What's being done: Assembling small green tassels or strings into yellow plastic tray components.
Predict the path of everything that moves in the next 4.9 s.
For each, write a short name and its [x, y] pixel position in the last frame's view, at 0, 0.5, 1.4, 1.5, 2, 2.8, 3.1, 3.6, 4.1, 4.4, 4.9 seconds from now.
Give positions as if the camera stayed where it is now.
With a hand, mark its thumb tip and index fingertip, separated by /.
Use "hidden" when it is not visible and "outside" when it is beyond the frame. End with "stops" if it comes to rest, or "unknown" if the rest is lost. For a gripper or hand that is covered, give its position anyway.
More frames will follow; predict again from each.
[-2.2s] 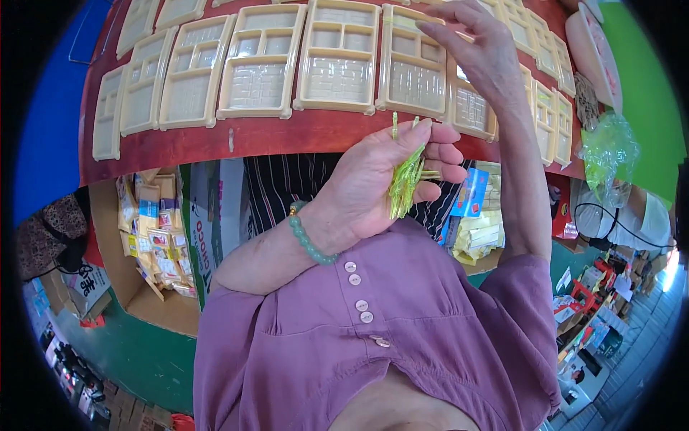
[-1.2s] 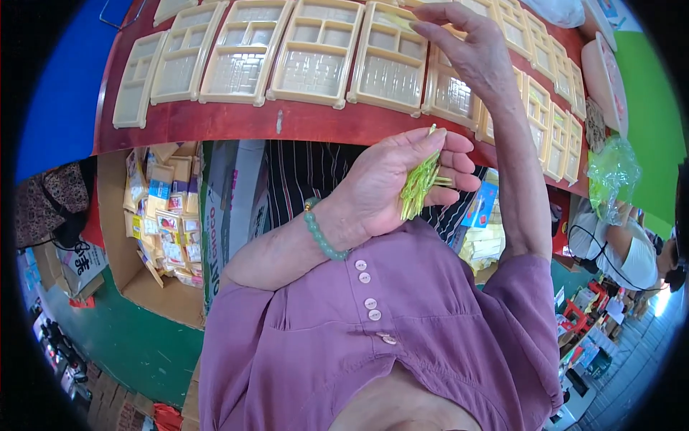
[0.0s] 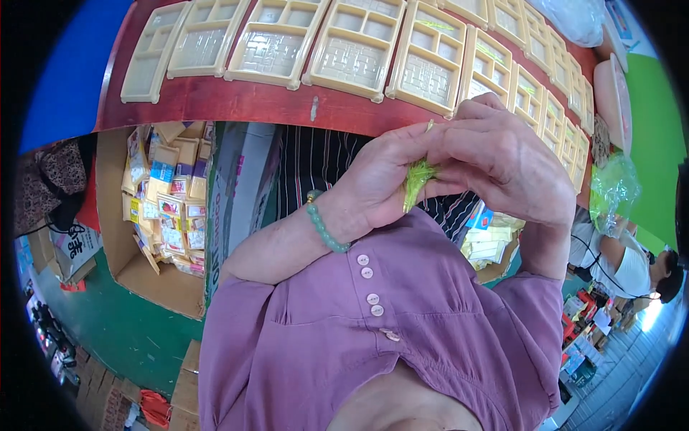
bunch of green plastic sticks: [417, 180] [402, 174] [378, 186] [359, 184] [312, 151] [300, 147] [272, 146] [248, 140] [251, 147] [234, 158] [201, 153]
green plastic stick: hidden [417, 28] outside stops
green plastic stick: hidden hidden [391, 140] [373, 106] outside outside outside outside hidden hidden hidden
green plastic stick: hidden hidden hidden hidden hidden hidden hidden hidden [278, 131] [255, 88] [203, 40]
left hand: [431, 125]/[460, 133] [413, 115]/[451, 126] [405, 134]/[436, 134] [381, 130]/[418, 128] [289, 93]/[338, 81] [262, 101]/[306, 86] [244, 98]/[278, 77] [215, 100]/[236, 73] [217, 106]/[249, 81] [209, 116]/[229, 96] [173, 123]/[185, 104]
right hand: [449, 178]/[427, 151] [437, 53]/[436, 39] [410, 128]/[404, 116] [404, 85]/[403, 73] outside [310, 135]/[320, 118] outside [258, 86]/[243, 68] [299, 113]/[283, 108] [277, 46]/[274, 35] [173, 5]/outside

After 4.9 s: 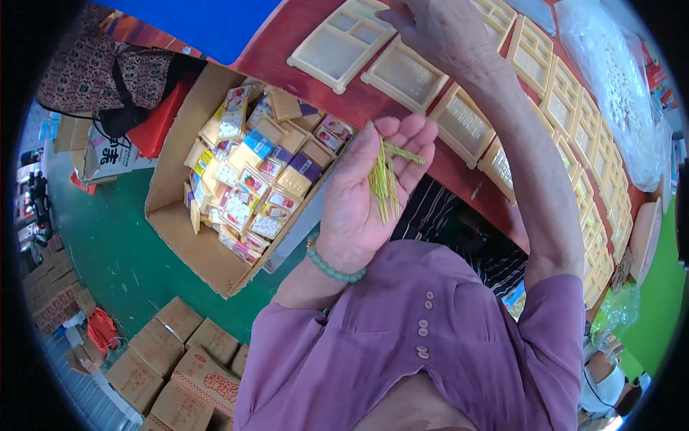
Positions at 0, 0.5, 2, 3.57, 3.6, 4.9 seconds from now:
bunch of green plastic sticks: [382, 178] [396, 178] [416, 112] [438, 107] [437, 109] [470, 165]
green plastic stick: [411, 67] [374, 9] stops
left hand: [361, 130]/[388, 123] [366, 128]/[397, 119] [384, 62]/[416, 51] [413, 60]/[445, 52] [412, 60]/[444, 51] [477, 106]/[502, 105]
right hand: [400, 12]/[416, 17] [437, 160]/[422, 138] [455, 84]/[456, 77] [501, 1]/[504, 2] [500, 2]/[504, 5] [558, 85]/[557, 76]

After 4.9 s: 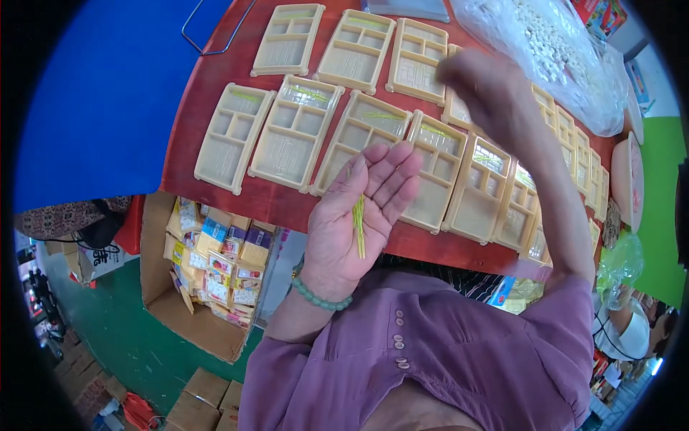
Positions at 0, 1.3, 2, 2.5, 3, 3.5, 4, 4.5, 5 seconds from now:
bunch of green plastic sticks: [358, 224] [385, 202] [405, 179] [420, 189] [433, 210] [442, 200] [456, 211] [481, 241] [492, 231]
green plastic stick: hidden [388, 214] [475, 57] [472, 58] stops
green plastic stick: hidden hidden hidden hidden [453, 176] [510, 75] [511, 80] stops
left hand: [351, 162]/[382, 146] [369, 153]/[385, 133] [393, 138]/[424, 120] [406, 149]/[441, 128] [426, 165]/[453, 152] [457, 179]/[473, 157] [442, 162]/[490, 166] [486, 200]/[515, 202] [504, 195]/[522, 196]
right hand: [453, 86]/[446, 77] [404, 220]/[410, 213] [491, 67]/[493, 62] [448, 173]/[449, 165] [456, 185]/[453, 169] [523, 83]/[521, 76] [493, 201]/[485, 186] [501, 253]/[500, 238] [560, 149]/[561, 142]

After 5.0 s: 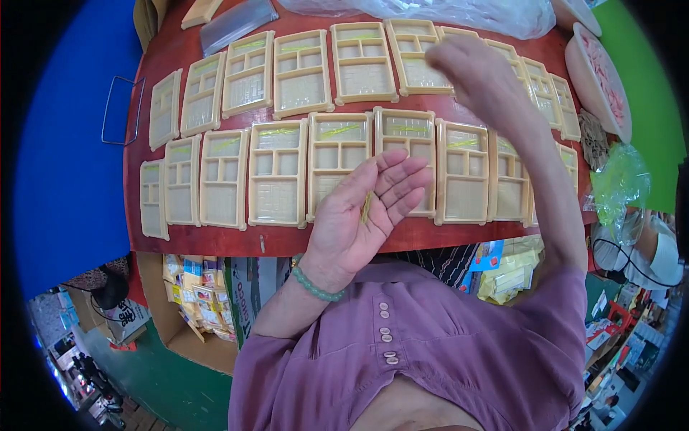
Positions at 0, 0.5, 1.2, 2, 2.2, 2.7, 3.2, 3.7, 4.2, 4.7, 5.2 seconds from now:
bunch of green plastic sticks: [367, 207] [365, 183] [410, 215] hidden hidden hidden hidden hidden hidden hidden hidden
small bunch of green plastic sticks: hidden hidden hidden hidden hidden hidden hidden hidden hidden [626, 209] [553, 217]
clear plastic bag of green sticks: [621, 183] [621, 183] [621, 183] [621, 183] [621, 183] [608, 174] [612, 187] [610, 182] [614, 180] [620, 189] [620, 189]
left hand: [366, 162]/[401, 153] [342, 140]/[394, 136] [376, 147]/[450, 166] [366, 179]/[413, 181] [363, 186]/[411, 188] [417, 210]/[450, 214] [446, 215]/[470, 222] [443, 215]/[466, 220] [447, 220]/[468, 226] [488, 231]/[500, 240] [540, 233]/[537, 201]
right hand: [442, 74]/[436, 64] [424, 67]/[416, 56] [436, 223]/[425, 203] [476, 45]/[473, 41] [595, 127]/[599, 117] [614, 196]/[613, 195] [608, 193]/[614, 185] [610, 187]/[614, 183] [617, 186]/[622, 186] [632, 206]/[628, 209] [556, 222]/[549, 214]

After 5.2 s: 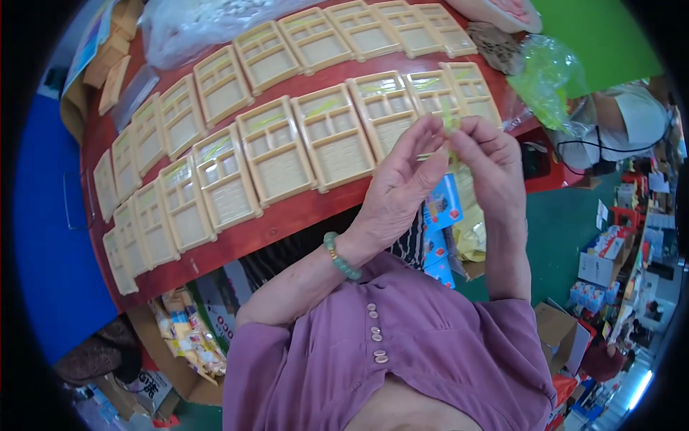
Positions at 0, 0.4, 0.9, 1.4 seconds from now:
small bunch of green plastic sticks: [448, 131] [371, 163] [344, 146] [325, 144]
left hand: [432, 153]/[429, 125] [348, 132]/[382, 119] [313, 116]/[339, 109] [311, 124]/[334, 123]
right hand: [454, 135]/[443, 130] [368, 149]/[361, 140] [347, 118]/[348, 109] [363, 4]/outside

